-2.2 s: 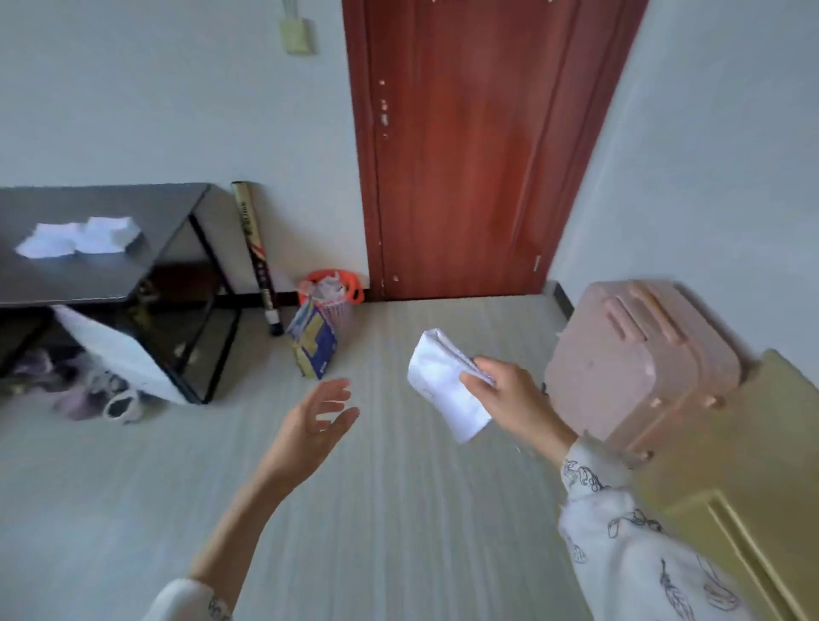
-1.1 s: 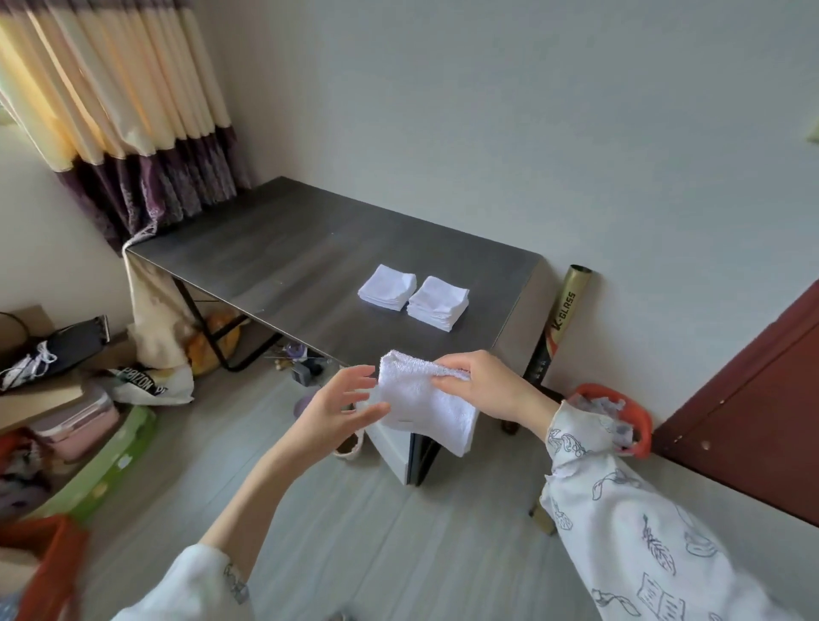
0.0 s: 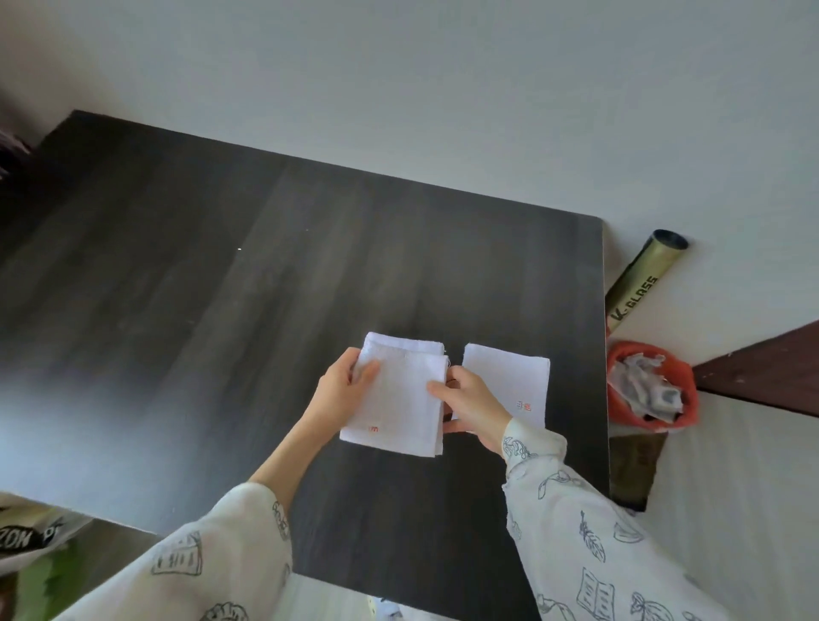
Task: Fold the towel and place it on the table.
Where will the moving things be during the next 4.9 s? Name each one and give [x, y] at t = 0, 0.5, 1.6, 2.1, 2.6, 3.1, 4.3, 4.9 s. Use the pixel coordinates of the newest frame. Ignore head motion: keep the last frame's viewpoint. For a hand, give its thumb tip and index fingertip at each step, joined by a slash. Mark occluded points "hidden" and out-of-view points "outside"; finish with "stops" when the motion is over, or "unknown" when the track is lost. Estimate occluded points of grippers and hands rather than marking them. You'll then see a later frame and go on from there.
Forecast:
white towel: [397, 401] [401, 371] [473, 502] hidden hidden hidden hidden hidden
left hand: [377, 362]/[362, 382] [374, 347]/[368, 357] outside unknown
right hand: [429, 383]/[427, 380] [432, 359]/[439, 363] outside unknown

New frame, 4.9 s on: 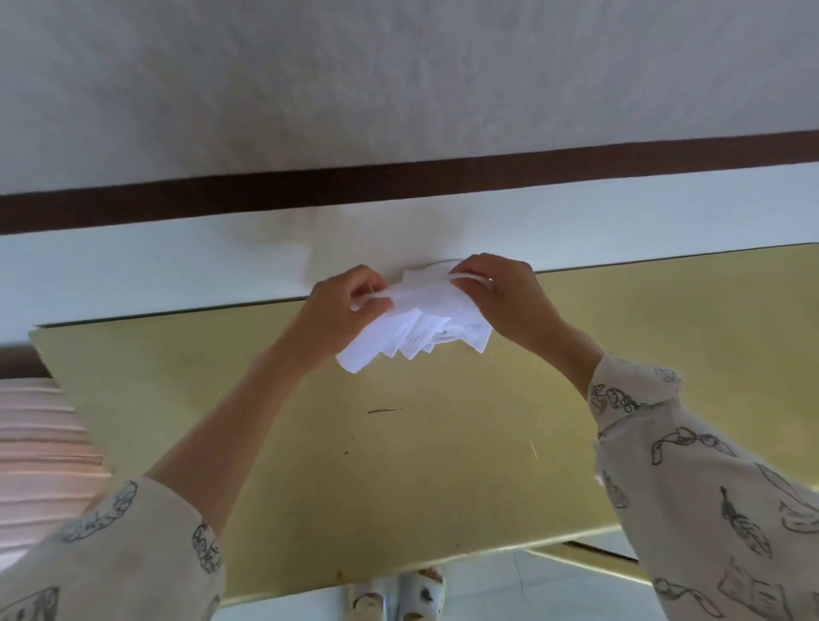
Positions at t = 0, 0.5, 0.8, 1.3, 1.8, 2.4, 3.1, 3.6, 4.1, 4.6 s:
white towel: [407, 311] [410, 306] [383, 314] [409, 450] [411, 435] stops
left hand: [388, 297]/[386, 294] [309, 252]/[297, 238] [296, 315]/[294, 312] [327, 454]/[327, 460] [332, 402]/[332, 402] [332, 393]/[326, 396] [395, 390]/[392, 385] [396, 385]/[394, 384] [388, 385]/[391, 386] [375, 388]/[387, 386]
right hand: [460, 275]/[451, 276] [498, 223]/[480, 223] [494, 288]/[472, 283] [475, 443]/[473, 449] [479, 385]/[494, 403] [485, 374]/[486, 380] [429, 382]/[429, 383] [430, 379]/[431, 382] stops

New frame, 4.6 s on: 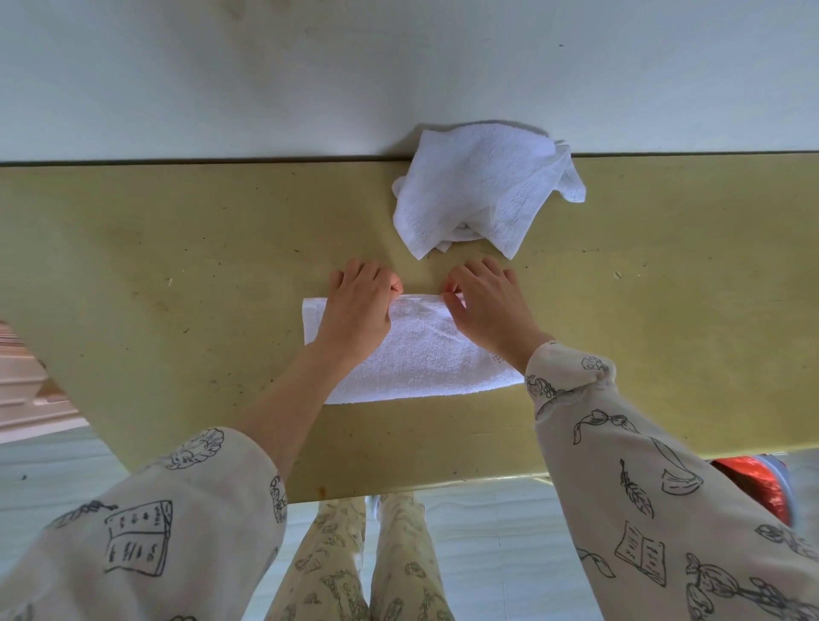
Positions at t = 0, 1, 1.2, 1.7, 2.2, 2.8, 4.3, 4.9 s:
white towel: [415, 348] [416, 349] [417, 348] [408, 346] [407, 346] [408, 345] [470, 344] [469, 343]
left hand: [373, 292]/[388, 290] [384, 332]/[407, 305] [418, 339]/[416, 305] [353, 334]/[346, 296] [333, 335]/[297, 339] [322, 334]/[319, 336] [425, 357]/[450, 331] [452, 368]/[448, 330]
right hand: [449, 285]/[450, 288] [467, 289]/[471, 294] [456, 299]/[459, 280] [431, 340]/[446, 297] [429, 341]/[445, 296] [428, 341]/[444, 297] [513, 330]/[509, 342] [507, 340]/[518, 305]

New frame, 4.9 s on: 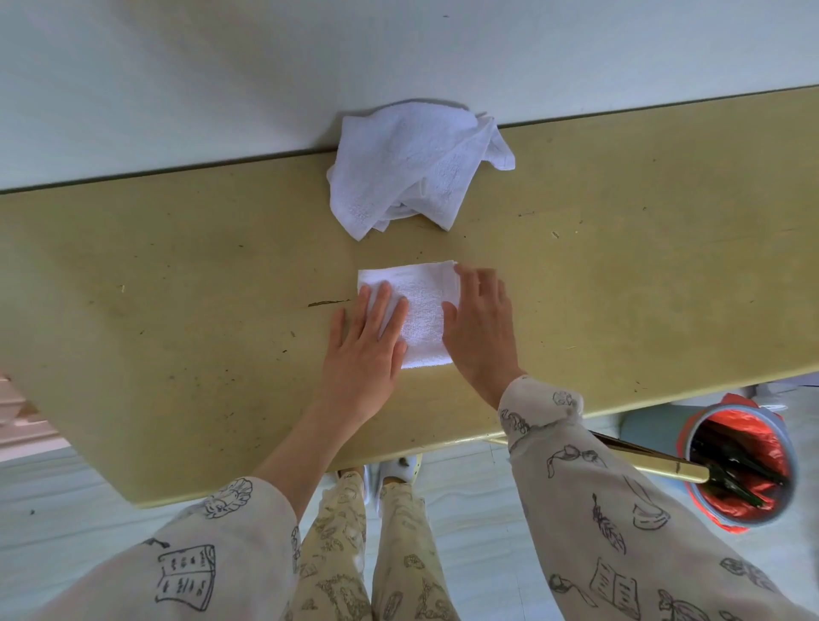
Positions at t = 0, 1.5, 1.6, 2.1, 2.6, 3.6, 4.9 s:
white towel: [415, 315] [406, 317] [406, 317] [408, 314] [405, 322] [399, 438] hidden
left hand: [401, 340]/[396, 305] [399, 273]/[378, 265] [397, 275]/[373, 270] [389, 315]/[384, 279] [392, 355]/[382, 312] [347, 549]/[352, 459] unknown
right hand: [450, 306]/[457, 272] [426, 315]/[438, 275] [426, 315]/[437, 276] [426, 316]/[437, 276] [427, 336]/[425, 297] [425, 433]/[416, 409] unknown

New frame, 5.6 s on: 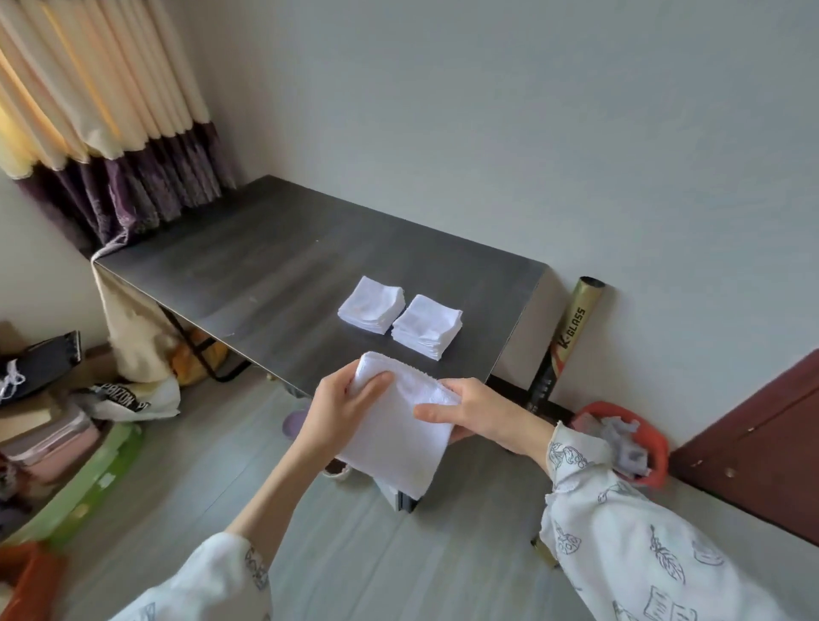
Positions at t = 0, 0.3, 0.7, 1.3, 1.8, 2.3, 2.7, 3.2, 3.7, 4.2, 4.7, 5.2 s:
white towel: [398, 424] [406, 346] [421, 296] [425, 300] [424, 302] [421, 287] hidden hidden hidden hidden hidden hidden
left hand: [390, 377]/[378, 400] [395, 329]/[379, 346] [407, 288]/[406, 297] [418, 297]/[414, 303] [417, 301]/[410, 305] [478, 287]/[481, 289] [803, 607]/outside unknown
right hand: [412, 412]/[412, 407] [423, 338]/[419, 339] [439, 299]/[436, 301] [453, 313]/[452, 319] [453, 316]/[453, 325] [527, 322]/[538, 324] outside unknown

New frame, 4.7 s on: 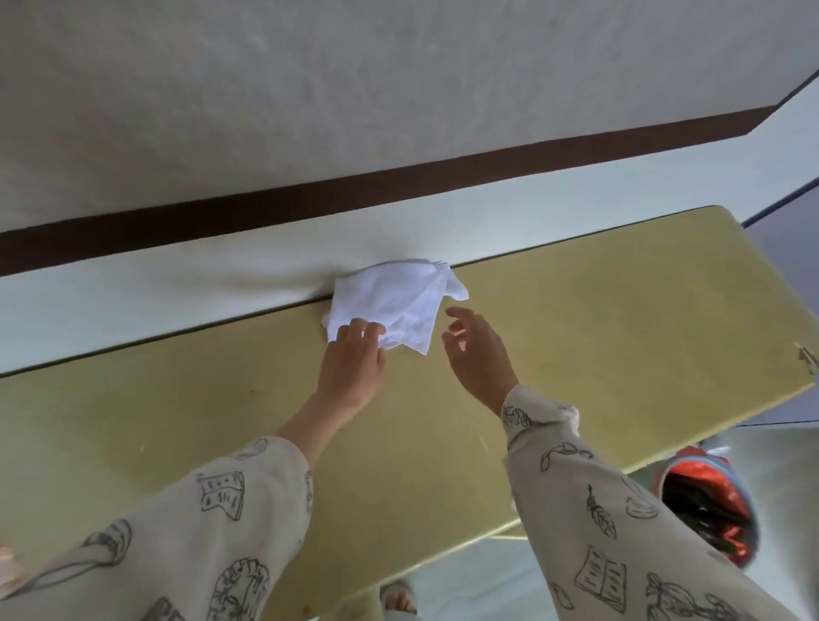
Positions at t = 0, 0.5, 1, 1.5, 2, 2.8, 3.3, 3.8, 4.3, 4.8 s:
white towel: [385, 303] [391, 312] [387, 345] [387, 287] [386, 466] [394, 477] stops
left hand: [372, 353]/[375, 333] [380, 334]/[385, 331] [336, 318]/[339, 313] [245, 284]/[246, 276] [312, 538]/[313, 536] [303, 457]/[299, 459] [299, 450]/[295, 454] [305, 445]/[292, 453] [375, 436]/[370, 429] [369, 428]/[368, 428]
right hand: [447, 332]/[445, 310] [417, 327]/[407, 294] [463, 269]/[454, 275] [514, 217]/[497, 221] [479, 470]/[476, 474] [458, 415]/[454, 416] [465, 406]/[461, 406] [466, 402]/[468, 401] [408, 427]/[408, 426] [408, 414]/[404, 416]

